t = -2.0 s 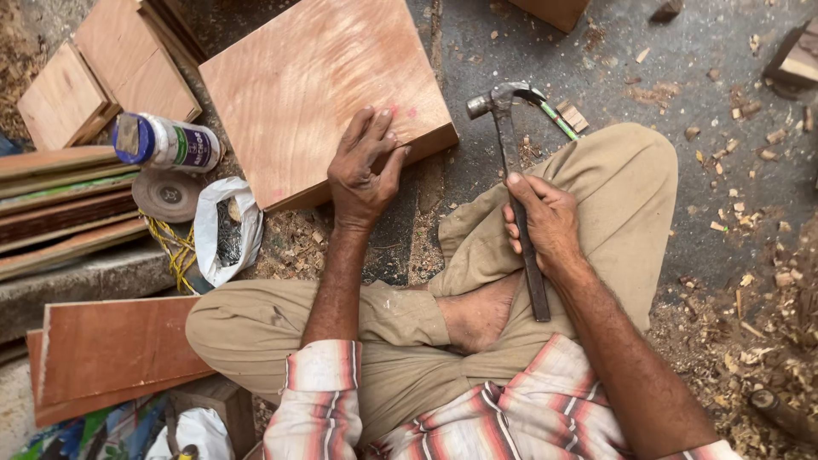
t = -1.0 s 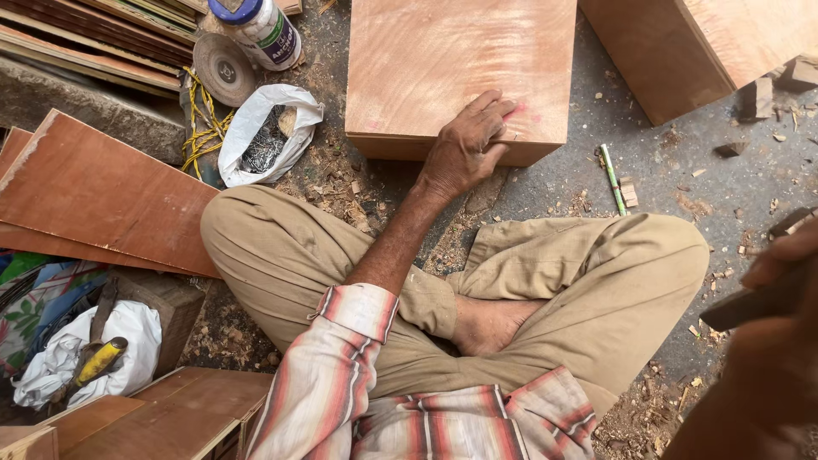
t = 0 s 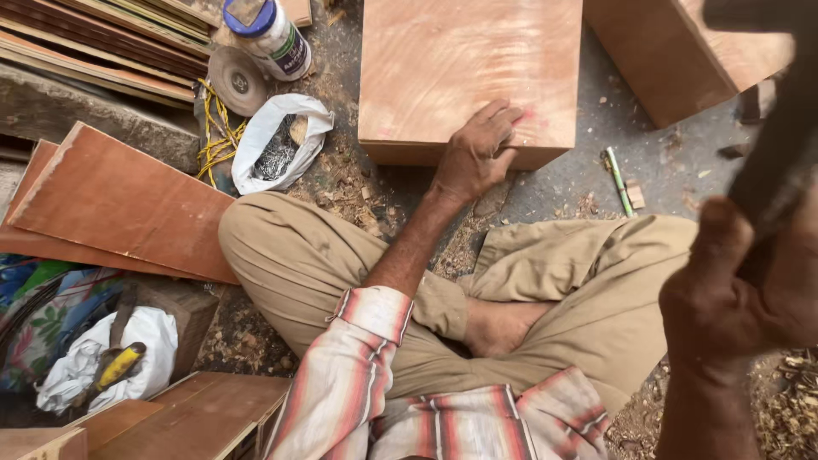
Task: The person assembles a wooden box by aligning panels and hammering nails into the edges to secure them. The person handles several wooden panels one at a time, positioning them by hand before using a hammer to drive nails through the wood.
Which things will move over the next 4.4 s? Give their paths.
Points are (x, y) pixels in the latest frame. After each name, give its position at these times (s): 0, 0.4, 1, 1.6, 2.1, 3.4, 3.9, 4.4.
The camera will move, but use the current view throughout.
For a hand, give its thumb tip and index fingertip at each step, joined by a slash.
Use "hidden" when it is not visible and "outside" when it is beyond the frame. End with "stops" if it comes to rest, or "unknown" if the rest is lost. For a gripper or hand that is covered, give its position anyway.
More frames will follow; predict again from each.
claw hammer: (780, 147) (625, 168) (622, 287) (614, 326) (618, 328) (598, 307) (602, 300) (557, 255)
small nail: hidden hidden hidden hidden hidden (337, 169) (415, 129) (409, 123)
left hand: (511, 144)/(520, 110) (505, 151)/(506, 132) (346, 99)/(346, 98) (269, 159)/(262, 155) (276, 166)/(273, 157) (340, 176)/(342, 159) (410, 129)/(417, 127) (406, 124)/(400, 92)
right hand: (702, 221)/(723, 194) (632, 220)/(644, 219) (625, 309)/(637, 299) (596, 328)/(620, 317) (600, 329)/(621, 317) (584, 321)/(617, 312) (591, 321)/(625, 315) (550, 279)/(563, 278)

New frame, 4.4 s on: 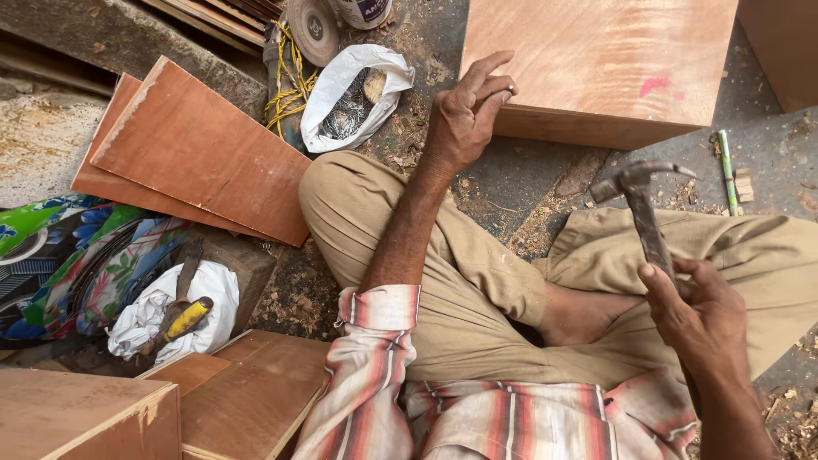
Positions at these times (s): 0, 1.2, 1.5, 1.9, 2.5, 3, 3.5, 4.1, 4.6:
claw hammer: (654, 249) (613, 159) (583, 199) (585, 160) (595, 162) (682, 45) (612, 84) (720, 16) (679, 47)
left hand: (507, 91)/(508, 53) (496, 100)/(507, 67) (492, 105)/(481, 66) (492, 103)/(483, 70) (486, 97)/(478, 72) (487, 97)/(476, 74) (496, 99)/(486, 84) (478, 102)/(470, 87) (475, 103)/(466, 88)
right hand: (645, 274)/(656, 274) (610, 183)/(625, 187) (570, 207)/(587, 179) (568, 168)/(567, 150) (575, 171)/(579, 145) (660, 142)/(672, 117) (608, 119)/(622, 108) (672, 130)/(678, 118) (670, 107)/(692, 85)

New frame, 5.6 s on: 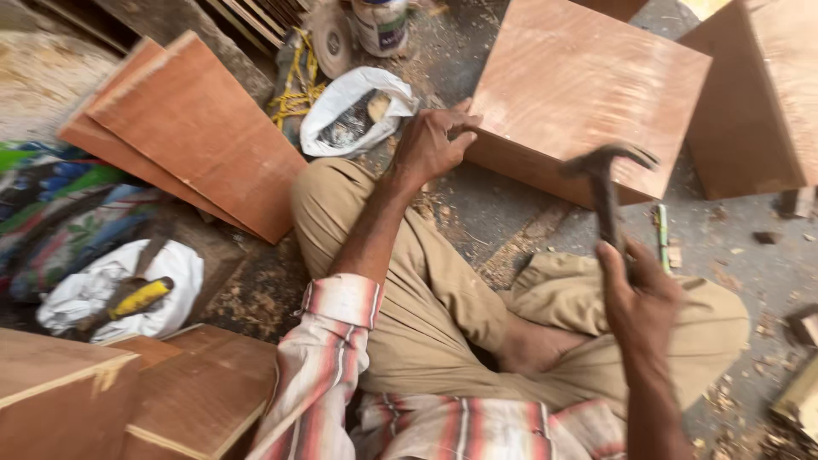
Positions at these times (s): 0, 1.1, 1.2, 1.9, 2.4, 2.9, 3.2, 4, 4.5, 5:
claw hammer: (610, 230) (641, 331) (645, 331) (638, 346) (614, 340) (607, 370) (587, 298) (587, 298) (587, 298) (598, 322)
plywood box with pink mark: (588, 100) (588, 100) (588, 100) (588, 100) (588, 100) (588, 100) (588, 100) (552, 131) (542, 129) (542, 129)
small nail: hidden hidden hidden hidden (371, 110) (357, 100) (368, 93) (376, 104) (574, 189) (592, 198)
left hand: (473, 136)/(478, 118) (367, 103)/(366, 97) (368, 97)/(367, 91) (360, 112)/(356, 105) (361, 113)/(374, 105) (373, 99)/(376, 94) (381, 97)/(385, 86) (395, 91)/(395, 84) (574, 192)/(583, 177) (587, 195)/(599, 175)
right hand: (599, 246)/(607, 246) (648, 350)/(664, 352) (653, 351)/(668, 353) (647, 357)/(665, 358) (612, 356)/(633, 356) (615, 391)/(636, 403) (647, 249)/(663, 247) (662, 176)/(673, 174) (610, 228)/(623, 221) (593, 323)/(614, 315)

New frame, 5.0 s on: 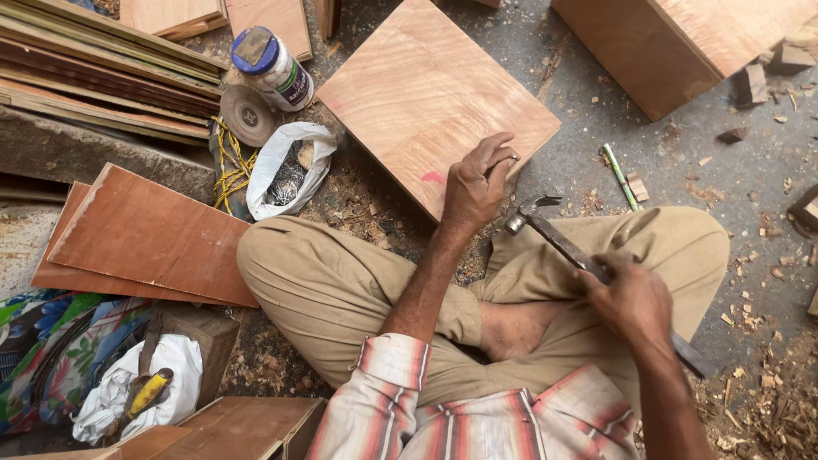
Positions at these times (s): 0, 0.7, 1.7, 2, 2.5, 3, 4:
claw hammer: (591, 270) (615, 200) (628, 250) (622, 254) (656, 249) (667, 202) (674, 181)
left hand: (507, 156)/(510, 132) (511, 162)/(513, 142) (527, 93)/(514, 49) (478, 29)/outside (447, 24)/outside (437, 22)/outside outside
right hand: (580, 274)/(602, 257) (603, 222)/(632, 193) (629, 264)/(620, 270) (623, 263)/(615, 273) (657, 264)/(665, 239) (629, 201)/(624, 187) (629, 177)/(627, 170)

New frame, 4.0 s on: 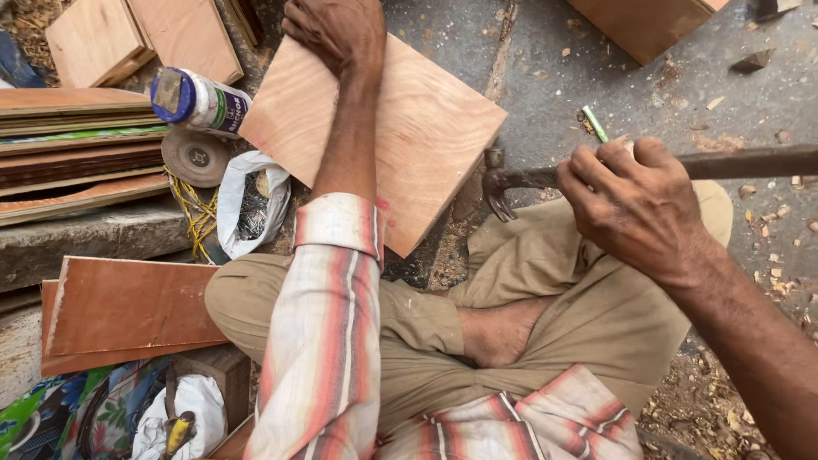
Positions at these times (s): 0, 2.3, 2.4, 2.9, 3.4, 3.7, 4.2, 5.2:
claw hammer: (639, 169) (513, 257) (540, 245) (520, 269) (751, 350) (683, 376) (708, 398) (708, 398)
plywood box with pink mark: (373, 134) (373, 134) (373, 134) (373, 134) (373, 134) (370, 134) (399, 139) (383, 87)
left hand: outside (356, 15)/(321, 6) (357, 16)/(324, 6) (367, 10)/(308, 3) (372, 173)/(297, 170) (357, 179)/(301, 186) (361, 205)/(321, 185) (384, 186)/(378, 147)
right hand: (584, 175)/(580, 168) (532, 233)/(549, 200) (538, 224)/(551, 200) (525, 235)/(545, 211) (747, 323)/(739, 324) (713, 323)/(728, 320) (489, 147)/(505, 129) (469, 237)/(473, 231)

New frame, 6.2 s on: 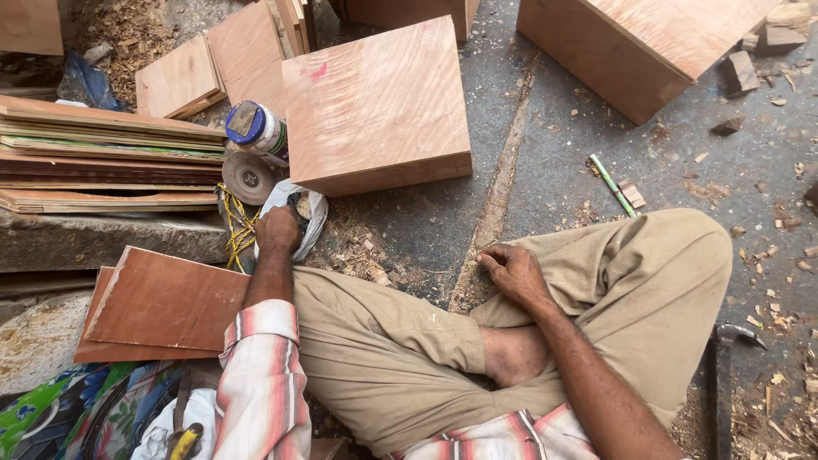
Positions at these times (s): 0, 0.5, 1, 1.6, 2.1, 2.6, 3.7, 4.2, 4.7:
claw hammer: (722, 402) (722, 402) (722, 402) (713, 384) (585, 87) (501, 115) (524, 70) (491, 39) (522, 68)
small nail: hidden hidden hidden (426, 40) (432, 29) (436, 34) (431, 56) (435, 57) (436, 69)
left hand: (288, 226)/(288, 220) (281, 220)/(280, 220) (261, 195)/(252, 181) (426, 44)/(426, 45) (427, 32)/(427, 26) (426, 38)/(427, 32) (429, 58)/(404, 32) (435, 58)/(410, 35) (428, 68)/(410, 45)
right hand: (481, 256)/(481, 254) (481, 259)/(481, 255) (731, 315)/(734, 317) (699, 386)/(701, 392) (574, 107)/(565, 121) (496, 124)/(496, 130) (530, 106)/(540, 85) (492, 66)/(506, 47) (520, 97)/(529, 87)

